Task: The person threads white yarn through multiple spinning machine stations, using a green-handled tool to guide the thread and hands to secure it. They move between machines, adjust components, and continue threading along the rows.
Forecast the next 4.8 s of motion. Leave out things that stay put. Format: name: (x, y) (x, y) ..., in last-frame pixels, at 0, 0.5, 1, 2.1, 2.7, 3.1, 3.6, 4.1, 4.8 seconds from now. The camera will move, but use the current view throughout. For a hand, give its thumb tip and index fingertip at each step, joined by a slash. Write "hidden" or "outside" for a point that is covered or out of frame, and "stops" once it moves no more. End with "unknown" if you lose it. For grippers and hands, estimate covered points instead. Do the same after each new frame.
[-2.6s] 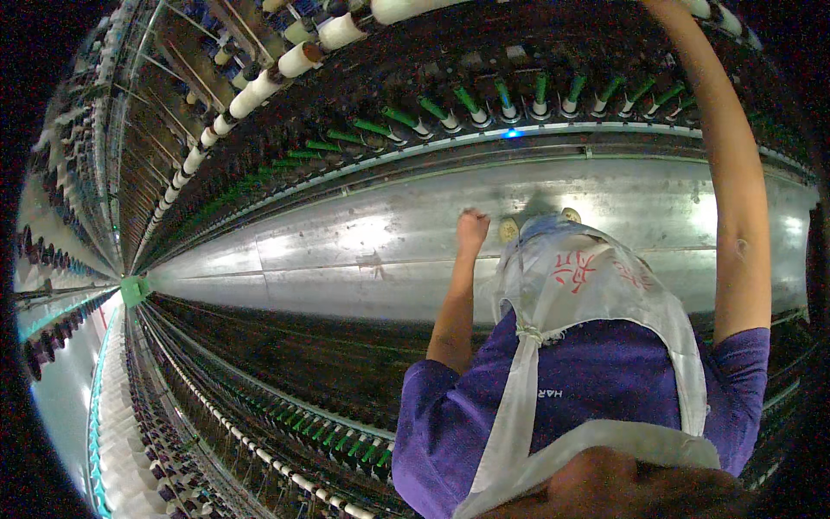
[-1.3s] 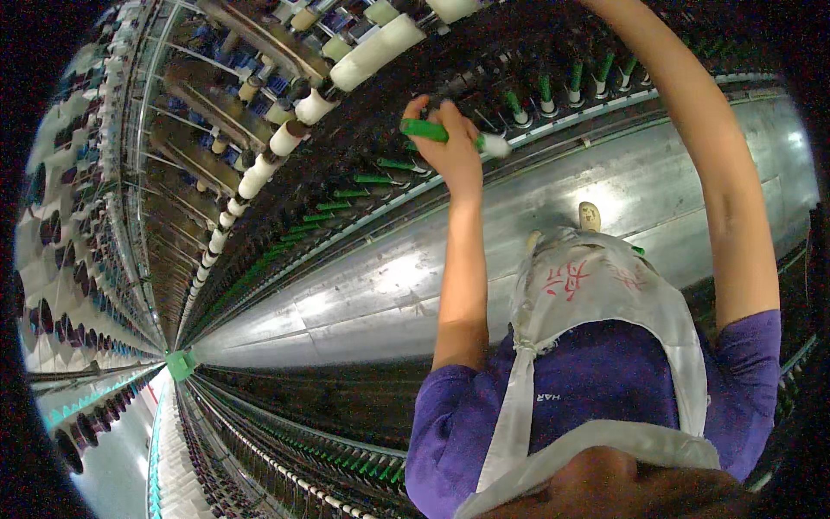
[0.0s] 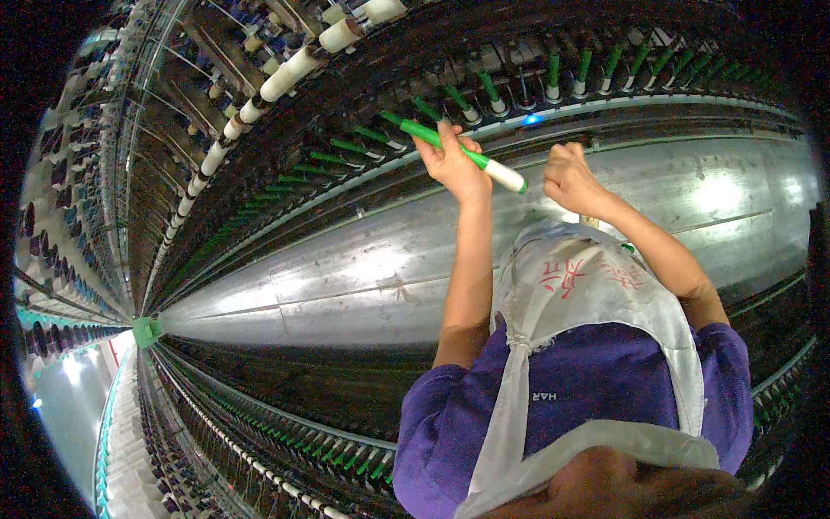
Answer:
green bobbin tube with white yarn: (454, 149) (451, 160) (542, 183) (387, 240) (391, 211) (396, 223) (397, 211) (399, 203) (496, 91)
left hand: (439, 127)/(422, 121) (424, 143)/(421, 136) (547, 193)/(543, 166) (377, 227)/(379, 232) (391, 202)/(374, 204) (391, 213)/(379, 213) (393, 200)/(381, 202) (396, 194)/(382, 196) (497, 95)/(483, 77)
right hand: (545, 183)/(555, 185) (578, 143)/(582, 155) (600, 83)/(595, 89) (540, 130)/(539, 116) (552, 107)/(552, 88) (554, 120)/(552, 97) (551, 114)/(555, 106) (556, 123)/(559, 112) (539, 82)/(535, 87)

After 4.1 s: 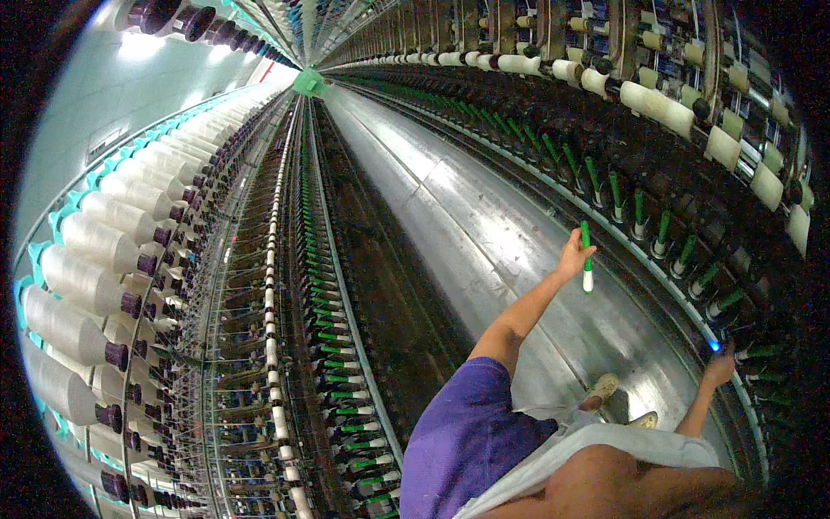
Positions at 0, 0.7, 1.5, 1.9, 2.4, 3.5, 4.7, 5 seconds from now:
green bobbin tube with white yarn: (586, 256) (728, 315) (737, 325) (737, 326) (737, 326) (737, 326) hidden hidden
white segmented clearer roller: (658, 106) (658, 106) (658, 106) (658, 106) (735, 338) (769, 172) hidden hidden
left hand: (592, 249)/(584, 236) (726, 318)/(735, 296) (742, 332)/(743, 309) (777, 296)/(801, 273) (763, 375)/(780, 385) unknown
right hand: (716, 355)/(725, 352) (746, 341)/(741, 337) unknown

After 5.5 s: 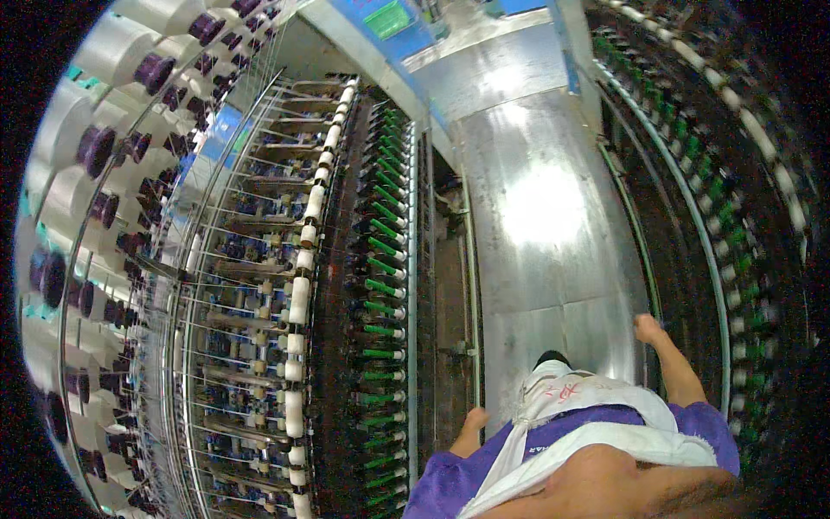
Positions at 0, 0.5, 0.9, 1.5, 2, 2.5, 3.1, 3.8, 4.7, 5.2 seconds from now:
left hand: (488, 416)/(484, 415) (501, 266)/(499, 264) (500, 154)/(496, 154) (472, 139)/(471, 144) (455, 76)/(454, 79) (446, 95)/(447, 99) (397, 78)/(397, 82) (363, 109)/(363, 113) (331, 140)/(332, 144) (287, 167)/(287, 169)
right hand: (638, 328)/(638, 324) (636, 250)/(636, 251) (613, 171)/(616, 173) (542, 87)/(544, 89) (536, 70)/(539, 71) (465, 48)/(465, 50) (447, 53)/(448, 53) (386, 76)/(387, 78) (316, 115)/(317, 117) (321, 121)/(324, 122)

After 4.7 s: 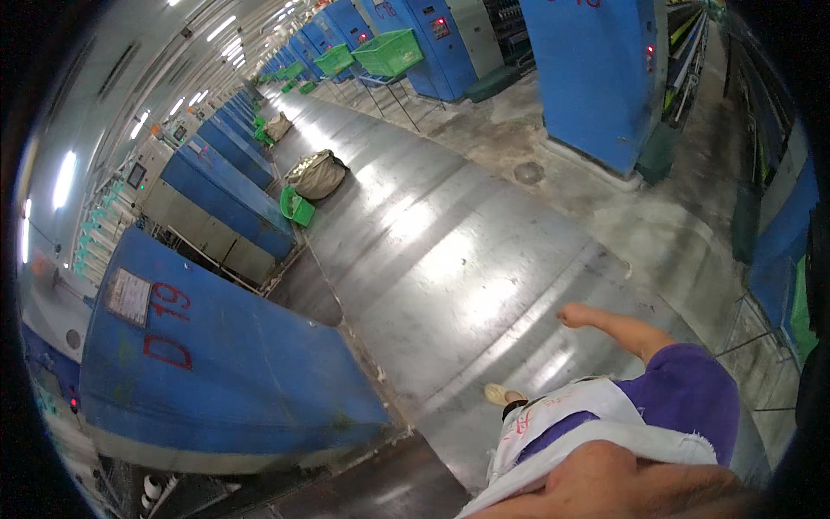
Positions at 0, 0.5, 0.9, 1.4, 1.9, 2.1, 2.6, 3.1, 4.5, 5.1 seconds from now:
left hand: (501, 469)/(496, 467) (378, 363)/(376, 362) (379, 326)/(379, 328) (343, 264)/(344, 266) (383, 201)/(383, 203) (397, 179)/(397, 182) (442, 100)/(442, 101) (466, 89)/(466, 92) outside outside
right hand: (567, 323)/(563, 321) (559, 318)/(560, 321) (443, 230)/(442, 233) (459, 234)/(463, 237) (485, 184)/(489, 187) (488, 140)/(491, 143) (516, 160)/(517, 162) (542, 74)/(543, 74) outside outside

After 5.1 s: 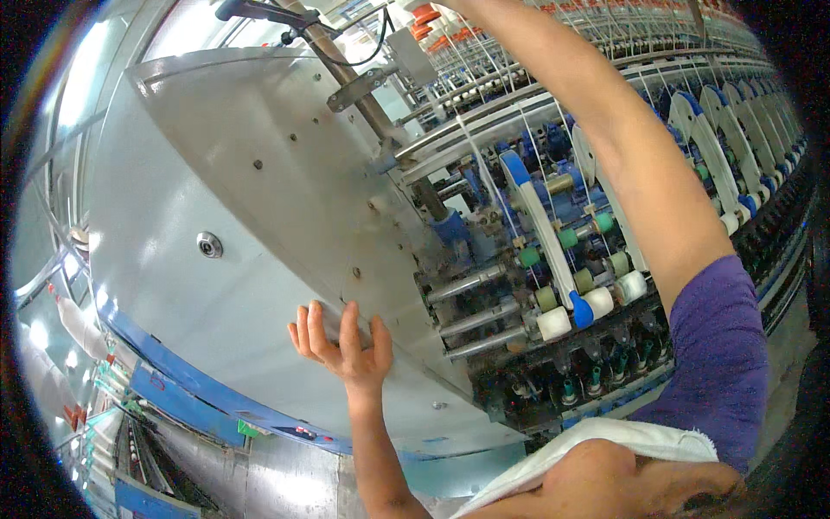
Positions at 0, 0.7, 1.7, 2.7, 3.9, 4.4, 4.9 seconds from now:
empty orange roving tube: (423, 12) (721, 193) (729, 196) stops
full white roving bobbin with orange core: hidden hidden hidden (530, 164) outside outside outside
left hand: (368, 318)/(354, 304) (369, 307)/(357, 295) (372, 304)/(366, 295) (522, 197)/(507, 187) outside outside outside
right hand: outside (699, 215)/(689, 168) unknown

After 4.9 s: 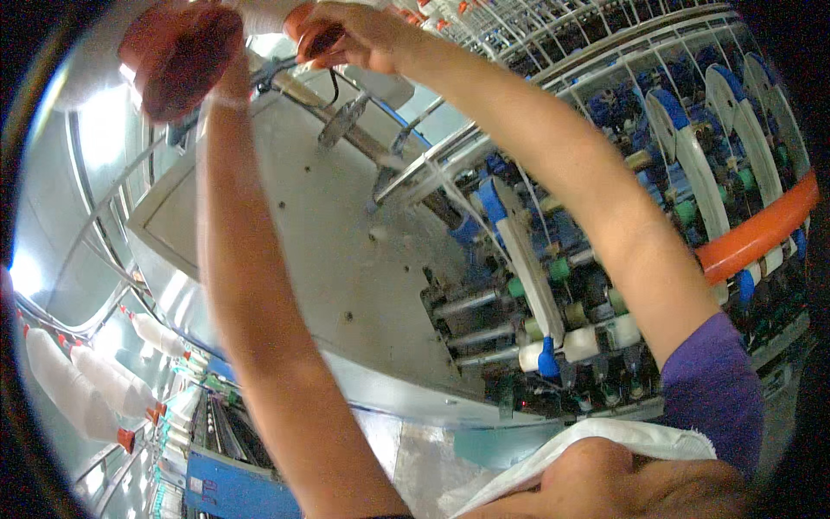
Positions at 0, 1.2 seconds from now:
left hand: (195, 58)/(187, 59) (503, 271)/(510, 276)
right hand: (287, 21)/(277, 37) (460, 239)/(433, 232)

